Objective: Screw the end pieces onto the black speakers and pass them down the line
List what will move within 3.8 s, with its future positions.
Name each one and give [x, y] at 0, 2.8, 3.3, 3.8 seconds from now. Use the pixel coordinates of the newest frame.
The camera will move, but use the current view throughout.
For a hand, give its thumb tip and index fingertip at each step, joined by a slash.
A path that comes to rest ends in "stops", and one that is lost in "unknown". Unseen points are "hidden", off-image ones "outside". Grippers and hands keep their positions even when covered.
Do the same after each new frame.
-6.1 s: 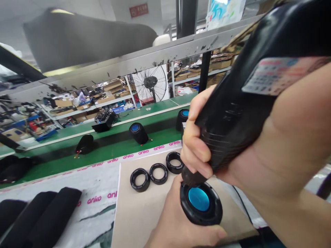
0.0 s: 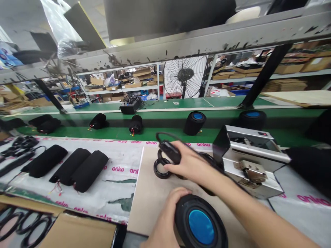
black speaker with blue end: [200, 224] [200, 211] [200, 215] [226, 215]
black plastic end ring: hidden [201, 208] [201, 214] [229, 214]
left hand: outside/[192, 192] outside/[202, 184] outside/[195, 185] outside/[221, 188]

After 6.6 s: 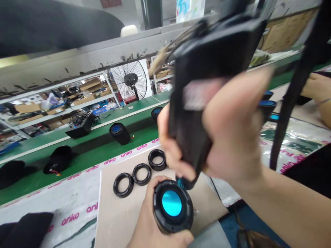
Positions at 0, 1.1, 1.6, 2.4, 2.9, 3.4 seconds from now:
black electric screwdriver: [202, 96] hidden hidden hidden [171, 109] [193, 106]
left hand: [190, 235]/[174, 182] [199, 239]/[170, 174] [201, 247]/[165, 171] outside/[164, 175] [193, 239]/[165, 180] [192, 242]/[166, 179]

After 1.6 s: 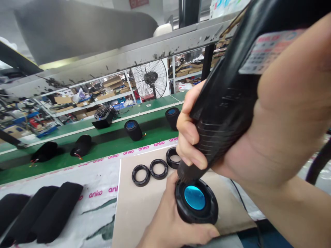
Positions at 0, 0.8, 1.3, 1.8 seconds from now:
black electric screwdriver: hidden hidden [237, 98] [252, 99]
left hand: [229, 246]/[186, 169] outside/[186, 172] [218, 237]/[187, 176] [216, 240]/[188, 176]

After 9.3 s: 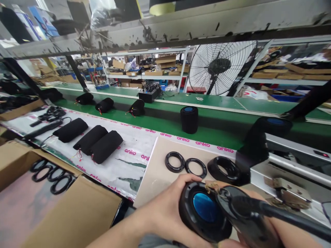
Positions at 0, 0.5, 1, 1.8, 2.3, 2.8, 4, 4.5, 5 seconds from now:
black speaker with blue end: [203, 211] [205, 207] [249, 216] [265, 223] [274, 225] [274, 225] [273, 219] [270, 219] [267, 220]
black plastic end ring: [205, 209] [207, 207] [250, 216] [267, 223] [277, 226] [276, 225] [277, 220] [273, 220] [270, 220]
left hand: outside/[203, 184] outside/[206, 181] outside/[238, 187] outside/[257, 192] outside/[273, 201] outside/[266, 197] outside/[267, 193] outside/[302, 190] outside/[254, 189]

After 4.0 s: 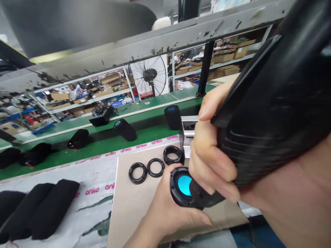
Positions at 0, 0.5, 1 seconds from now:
left hand: [224, 234]/[185, 167] [227, 214]/[190, 157] [208, 214]/[180, 168]

